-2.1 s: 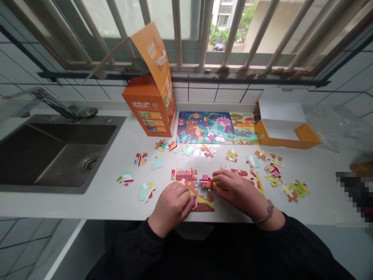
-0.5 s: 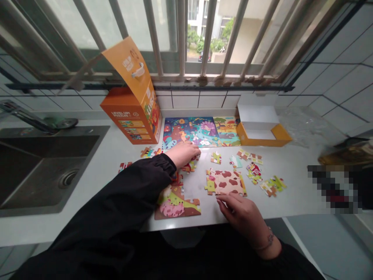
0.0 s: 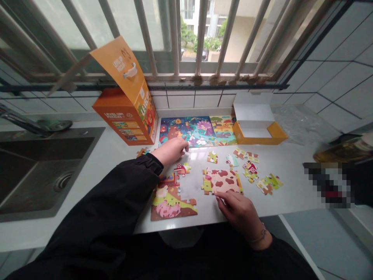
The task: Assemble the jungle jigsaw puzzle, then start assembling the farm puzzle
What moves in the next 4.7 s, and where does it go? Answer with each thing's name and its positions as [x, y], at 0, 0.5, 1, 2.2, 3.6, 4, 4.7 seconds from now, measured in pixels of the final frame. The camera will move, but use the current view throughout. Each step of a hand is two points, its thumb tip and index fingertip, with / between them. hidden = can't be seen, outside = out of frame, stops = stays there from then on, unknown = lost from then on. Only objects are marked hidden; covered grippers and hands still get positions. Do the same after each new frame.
brown and orange puzzle piece: [184, 149] [126, 167] [106, 177] [103, 178] stops
red barn window puzzle piece: [250, 167] [250, 167] [250, 167] [228, 170] hidden [162, 169] [162, 169]
left hand: [182, 152]/[186, 152] [135, 167]/[123, 165] [110, 174]/[100, 177] [178, 208]/[182, 194] [177, 215]/[179, 199] [180, 214]/[167, 188] [180, 210]/[169, 183]
right hand: [219, 199]/[216, 197] [220, 199]/[216, 197] [222, 197]/[218, 196] [224, 177]/[224, 166] unknown

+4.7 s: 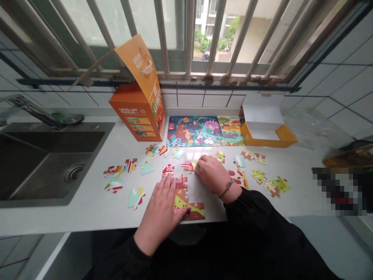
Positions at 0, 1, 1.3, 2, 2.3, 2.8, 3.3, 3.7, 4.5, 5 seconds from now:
red barn door puzzle piece with green edge: [190, 166] [278, 170] stops
brown and orange puzzle piece: [113, 171] [113, 171] [113, 171] [113, 171] [113, 171] [113, 171] [113, 171] [114, 168] [117, 165] [117, 165]
mint puzzle piece with small red tractor cab: [178, 153] [178, 153] [178, 153] [178, 153] [178, 153] [178, 153] [178, 153] [178, 153] [181, 152] [196, 167]
left hand: [188, 206]/[178, 179] [188, 197]/[182, 176] [187, 205]/[185, 184] [178, 198]/[179, 182] [170, 210]/[173, 209] [119, 196]/[121, 185] [120, 173]/[112, 170] [122, 170]/[115, 169] [183, 154]/[182, 149] [196, 159]/[190, 158]
right hand: [198, 169]/[199, 170] [276, 176]/[274, 171] [231, 193]/[226, 183] [233, 195]/[227, 187] [267, 187]/[272, 181] [268, 187]/[275, 184] [267, 187]/[273, 182] [267, 187]/[273, 182] [267, 184]/[274, 179] [236, 162]/[243, 163]

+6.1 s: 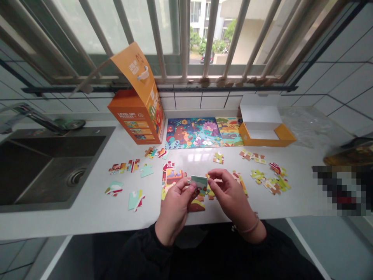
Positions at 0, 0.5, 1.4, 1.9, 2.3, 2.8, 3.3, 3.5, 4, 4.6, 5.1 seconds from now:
mint puzzle piece with small red tractor cab: [199, 182] [183, 180] [149, 172] [131, 177] [127, 179] [156, 181] [186, 187] [188, 196] [192, 199] [211, 202] [212, 201]
mint puzzle piece with yellow-green edge: [206, 187] [217, 173] [241, 162] stops
plain mint puzzle piece: [146, 170] [146, 170] [146, 170] [146, 170] [144, 168] [172, 180] [204, 194] [211, 180] [202, 164] stops
left hand: [199, 184]/[200, 183] [182, 180]/[181, 181] [149, 175]/[145, 172] [139, 177]/[132, 179] [133, 182]/[133, 185] [154, 182]/[154, 191] [186, 185]/[183, 195] [190, 193]/[184, 201] [190, 196]/[185, 202] [142, 190]/[142, 187] [120, 187]/[108, 186]
right hand: [208, 181]/[207, 177] [226, 171]/[223, 170] [209, 178]/[208, 181] [166, 181]/[167, 182] [146, 166]/[147, 164] [173, 179]/[174, 183] [205, 193]/[204, 188] [213, 179]/[212, 174] [201, 163]/[202, 163] [205, 203]/[204, 198] [206, 203]/[205, 196]

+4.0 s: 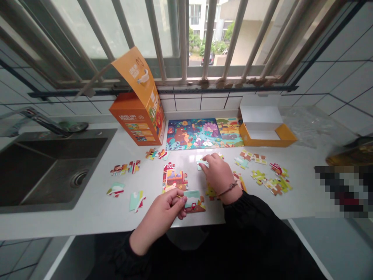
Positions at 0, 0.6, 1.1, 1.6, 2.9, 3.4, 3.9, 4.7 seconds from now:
mint puzzle piece with small red tractor cab: [192, 200] [206, 204] [207, 203] [210, 201] [211, 201] [207, 209] [202, 214] hidden
mint puzzle piece with red roof stripe: [115, 190] [115, 190] [118, 185] [174, 186] [191, 200] [145, 179] [117, 181] [119, 184]
left hand: [190, 197]/[185, 203] [143, 191]/[143, 188] [121, 188]/[110, 187] [176, 190]/[173, 182] [186, 194]/[189, 189] [147, 180]/[143, 174] [121, 180]/[113, 177] [140, 204]/[135, 194]
right hand: [201, 164]/[202, 164] [205, 204]/[204, 199] [206, 204]/[205, 197] [215, 192]/[206, 192] [224, 184]/[206, 191] [205, 214]/[200, 203] [203, 221]/[199, 208] unknown

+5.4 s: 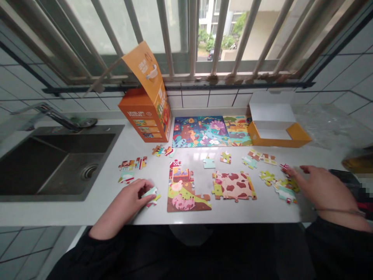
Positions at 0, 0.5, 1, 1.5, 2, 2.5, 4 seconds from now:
red barn door puzzle piece with green edge: [287, 169] [289, 166] [251, 177] [212, 193] [213, 194] [215, 191] [196, 173]
mint puzzle piece with red roof stripe: [126, 180] [125, 176] [145, 175] [189, 188] [189, 189] [181, 185] [133, 182]
left hand: [155, 195]/[152, 190] [128, 177]/[120, 178] [146, 175]/[136, 174] [188, 189]/[186, 181] [188, 189]/[185, 184] [179, 186]/[175, 181] [188, 195]/[191, 191]
right hand: [287, 170]/[300, 172] [285, 168]/[291, 166] [246, 177]/[247, 175] [213, 191]/[212, 186] [216, 187]/[212, 186] [216, 192]/[215, 182] [197, 174]/[197, 172]

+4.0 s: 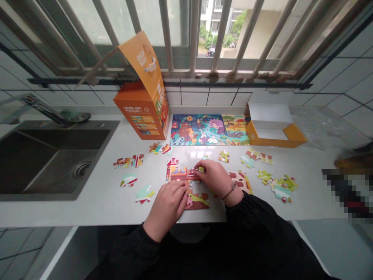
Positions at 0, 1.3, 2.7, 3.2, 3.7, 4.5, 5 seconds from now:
red barn door puzzle piece with green edge: [195, 172] [195, 166] [300, 167] [295, 170] stops
mint puzzle piece with yellow-green edge: [247, 162] [247, 162] [247, 162] [249, 159] [249, 161] [210, 195] [204, 200]
left hand: [186, 194]/[189, 190] [185, 194]/[189, 189] [186, 193]/[189, 188] [185, 192]/[189, 189] [197, 179]/[195, 182] [214, 199]/[206, 193] [206, 204]/[200, 200]
right hand: [196, 172]/[195, 171] [197, 162]/[194, 163] [311, 166]/[307, 165] [250, 162]/[252, 159] [250, 166]/[251, 161] [215, 205]/[220, 185] [281, 195]/[285, 187]

